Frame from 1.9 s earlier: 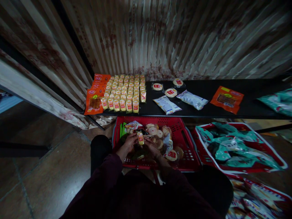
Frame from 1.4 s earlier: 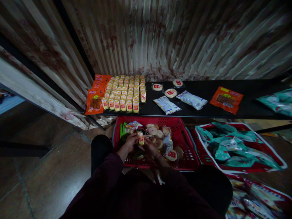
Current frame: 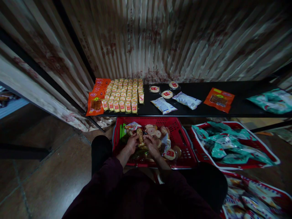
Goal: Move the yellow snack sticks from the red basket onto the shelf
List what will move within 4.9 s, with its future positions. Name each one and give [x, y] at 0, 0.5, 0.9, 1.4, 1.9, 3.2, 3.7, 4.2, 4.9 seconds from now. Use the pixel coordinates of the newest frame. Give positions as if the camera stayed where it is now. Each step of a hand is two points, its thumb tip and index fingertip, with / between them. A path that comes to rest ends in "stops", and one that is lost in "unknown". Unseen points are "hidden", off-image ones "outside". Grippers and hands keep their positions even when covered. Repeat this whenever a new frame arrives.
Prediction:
yellow snack stick pack with red label: [140, 136] [139, 137] [139, 137] [139, 137] [140, 138] [142, 136] [146, 132] [148, 121] [147, 106]
right hand: [144, 138]/[143, 138] [143, 138]/[143, 136] [143, 138]/[142, 137] [142, 137]/[142, 135] [142, 136]/[141, 136] [144, 138]/[144, 135] [147, 136]/[146, 133] [150, 124]/[150, 119] [148, 109]/[148, 105]

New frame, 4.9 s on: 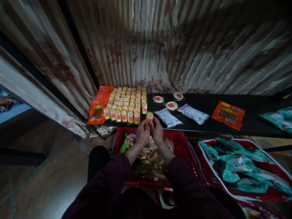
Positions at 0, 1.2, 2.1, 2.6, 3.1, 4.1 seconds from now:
yellow snack stick pack with red label: [150, 118] [145, 112] stops
left hand: [147, 126]/[149, 121] [149, 121]/[149, 115] [149, 117]/[150, 112] [150, 116]/[150, 111] [150, 118]/[150, 112] [149, 119]/[150, 115]
right hand: [151, 121]/[151, 117] [148, 117]/[147, 113] [148, 116]/[147, 110] unknown

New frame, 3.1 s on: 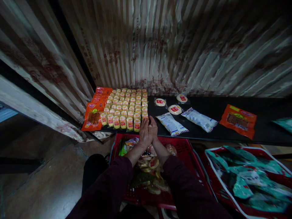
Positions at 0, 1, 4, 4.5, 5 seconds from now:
left hand: [151, 125]/[152, 118] [151, 126]/[152, 122] [150, 163]/[147, 156] [135, 154]/[134, 151] [134, 151]/[134, 150]

